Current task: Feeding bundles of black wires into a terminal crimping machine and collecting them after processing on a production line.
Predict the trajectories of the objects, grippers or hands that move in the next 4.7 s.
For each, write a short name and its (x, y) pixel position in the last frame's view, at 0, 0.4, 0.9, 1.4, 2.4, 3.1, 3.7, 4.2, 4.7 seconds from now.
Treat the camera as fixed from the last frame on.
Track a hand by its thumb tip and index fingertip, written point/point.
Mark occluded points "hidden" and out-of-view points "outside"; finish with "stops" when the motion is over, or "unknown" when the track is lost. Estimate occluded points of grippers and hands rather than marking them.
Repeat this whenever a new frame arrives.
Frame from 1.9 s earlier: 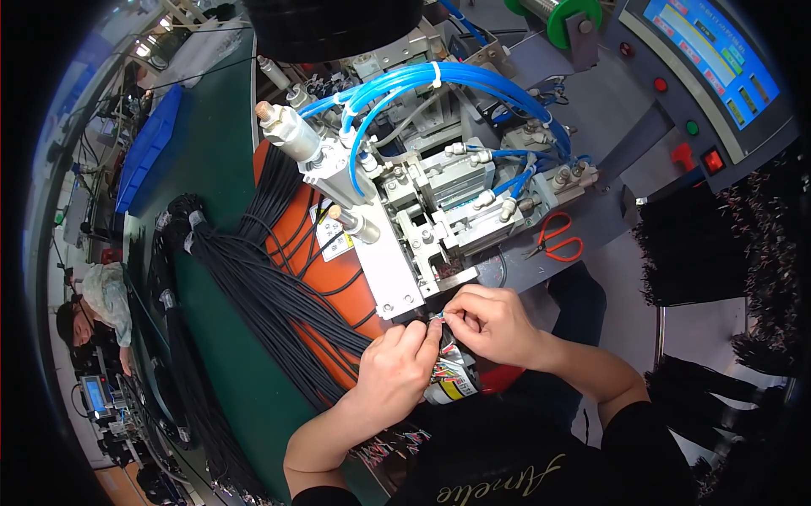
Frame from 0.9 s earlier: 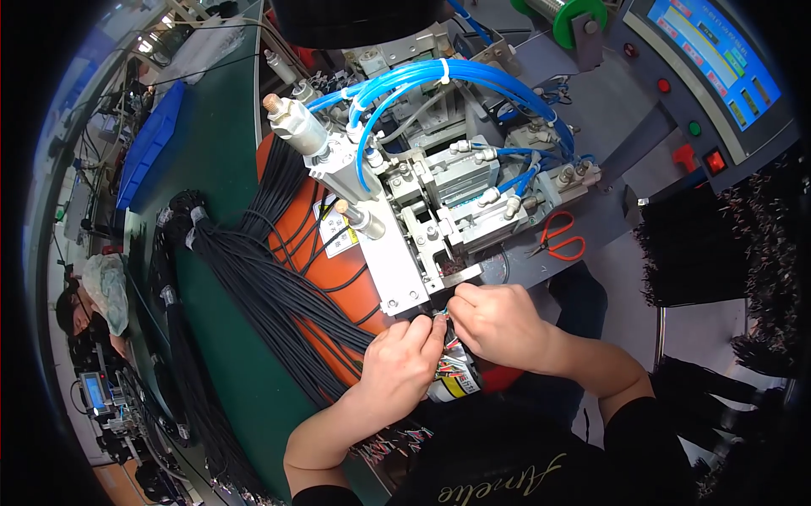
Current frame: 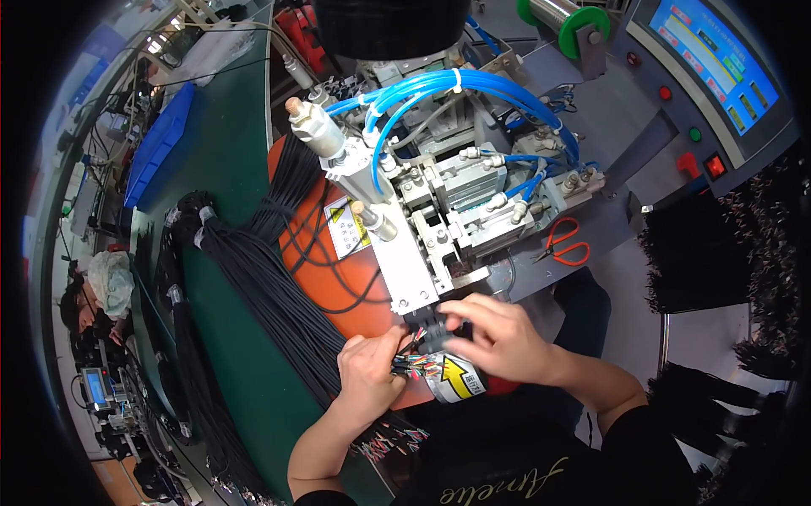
left hand: (398, 366)/(404, 336) (403, 390)/(412, 363) (430, 367)/(437, 338) (439, 357)/(448, 333) (438, 354)/(438, 346) (431, 363)/(442, 322) (438, 357)/(450, 319) (394, 362)/(400, 336) (417, 370)/(410, 351)
right hand: (454, 332)/(450, 316) (444, 369)/(435, 350) (453, 339)/(442, 329) (458, 335)/(447, 326) (459, 338)/(442, 334) (463, 324)/(466, 319) (461, 319)/(463, 313) (466, 312)/(465, 306) (444, 347)/(431, 333)

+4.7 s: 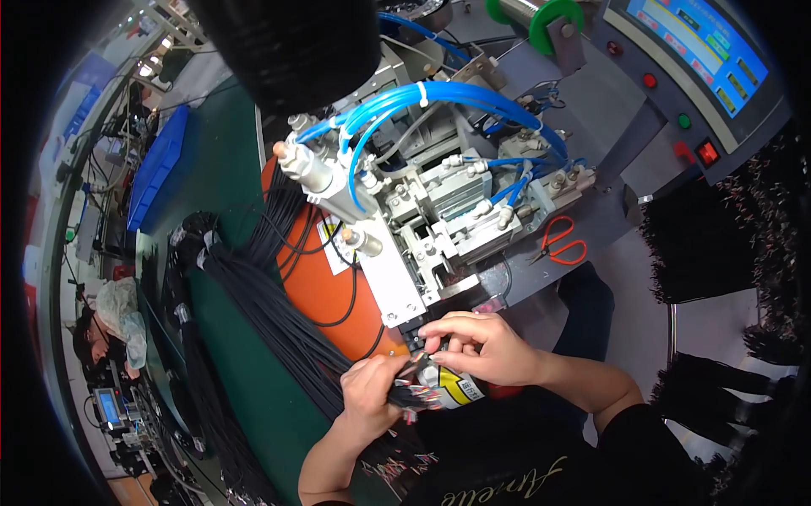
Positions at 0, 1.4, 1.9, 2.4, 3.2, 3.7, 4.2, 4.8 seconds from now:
bundle of black cables with colored wire ends: (281, 329) (293, 327) stops
left hand: (415, 380)/(406, 362) (438, 360)/(432, 352) (440, 359)/(434, 351) (424, 373)/(432, 333) (426, 372)/(438, 330) (429, 370)/(441, 330) (429, 368)/(441, 329) (430, 363)/(440, 327)
right hand: (438, 357)/(425, 344) (442, 355)/(432, 332) (453, 340)/(440, 342) (456, 335)/(464, 330) (456, 333)/(456, 326) (456, 336)/(461, 331) (455, 334)/(466, 331) (458, 329)/(463, 325)

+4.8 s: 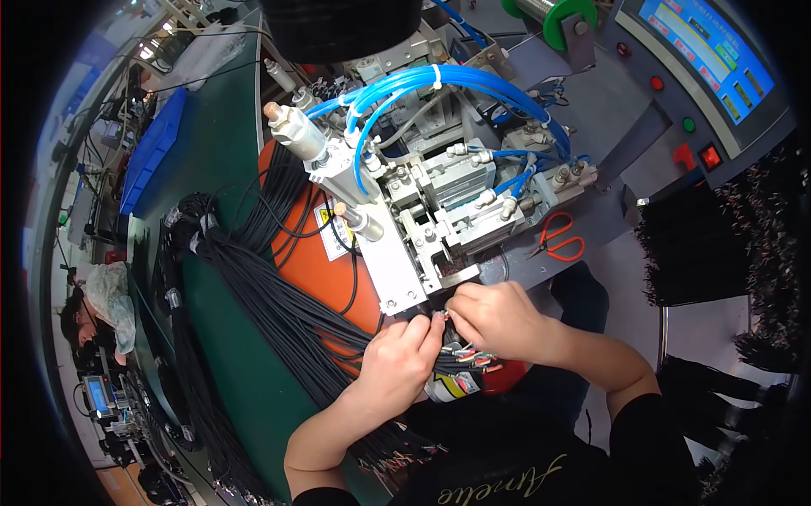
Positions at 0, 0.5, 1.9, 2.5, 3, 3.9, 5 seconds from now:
left hand: (426, 352)/(438, 315) (424, 354)/(438, 318) (416, 372)/(416, 345) (429, 361)/(428, 344) (423, 363)/(423, 350) (423, 358)/(432, 326) (427, 358)/(440, 320)
right hand: (456, 318)/(461, 314) (462, 314)/(461, 304) (441, 338)/(428, 335) (444, 339)/(436, 322) (444, 338)/(427, 332) (454, 321)/(463, 317) (454, 320)/(457, 315)

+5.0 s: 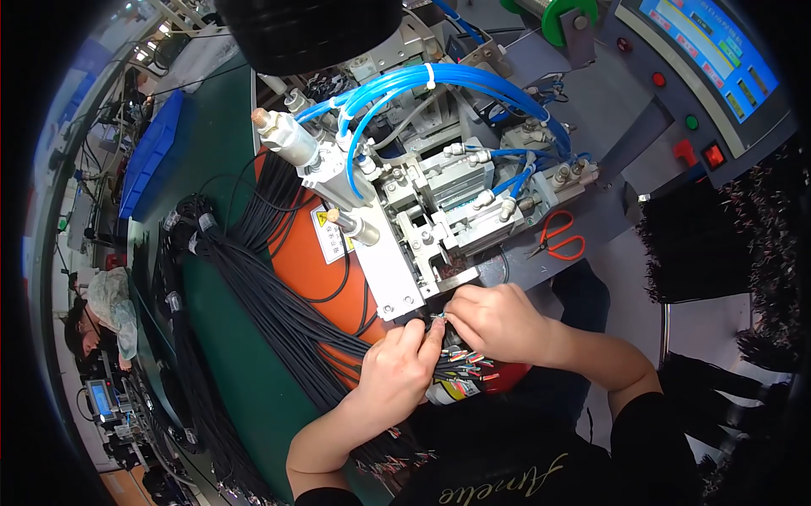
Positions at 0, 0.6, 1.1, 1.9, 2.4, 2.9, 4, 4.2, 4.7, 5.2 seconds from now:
bundle of black cables with colored wire ends: (288, 314) (267, 304) (275, 314) (284, 313) stops
left hand: (426, 359)/(438, 321) (392, 359)/(396, 334) (418, 370)/(410, 354) (432, 358)/(425, 343) (432, 367)/(424, 351) (429, 347)/(426, 331) (423, 366)/(427, 326) (421, 370)/(429, 321) (422, 365)/(431, 319) (425, 359)/(439, 318)
right hand: (453, 320)/(456, 316) (452, 319)/(450, 311) (431, 351)/(420, 336) (434, 348)/(420, 323) (443, 334)/(425, 334) (449, 326)/(454, 321) (451, 324)/(460, 321) (455, 326)/(463, 319) (456, 327)/(457, 317) (453, 321)/(455, 312)

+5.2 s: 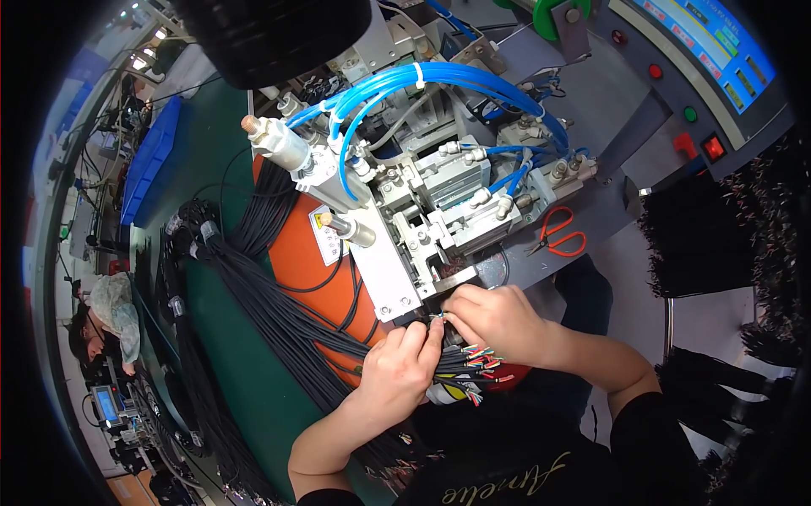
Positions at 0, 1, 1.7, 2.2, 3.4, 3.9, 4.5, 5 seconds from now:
bundle of black cables with colored wire ends: (288, 319) (268, 314) (277, 317) (284, 316) (281, 318) (286, 320) (288, 321) (279, 315)
left hand: (426, 360)/(438, 319) (402, 370)/(402, 348) (424, 363)/(425, 339) (433, 348)/(424, 344) (426, 366)/(428, 337) (425, 367)/(426, 328) (422, 363)/(437, 320) (410, 355)/(422, 323)
right hand: (453, 321)/(454, 313) (437, 343)/(424, 322) (441, 333)/(426, 324) (444, 335)/(432, 314) (449, 327)/(456, 324) (453, 327)/(457, 321) (455, 322)/(454, 314) (448, 315)/(449, 308)

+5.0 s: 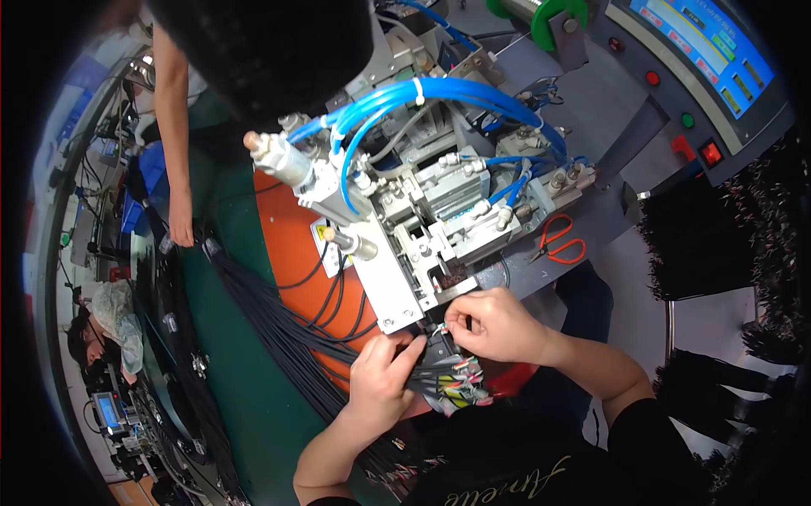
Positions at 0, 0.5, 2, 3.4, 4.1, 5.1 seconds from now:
left hand: (412, 365)/(424, 334) (415, 369)/(410, 356) (433, 358)/(426, 353) (430, 379)/(431, 361) (424, 371)/(431, 334) (424, 380)/(439, 334)
right hand: (449, 325)/(451, 319) (438, 363)/(424, 345) (449, 339)/(430, 325) (447, 345)/(442, 340) (452, 330)/(456, 326) (451, 332)/(452, 326)

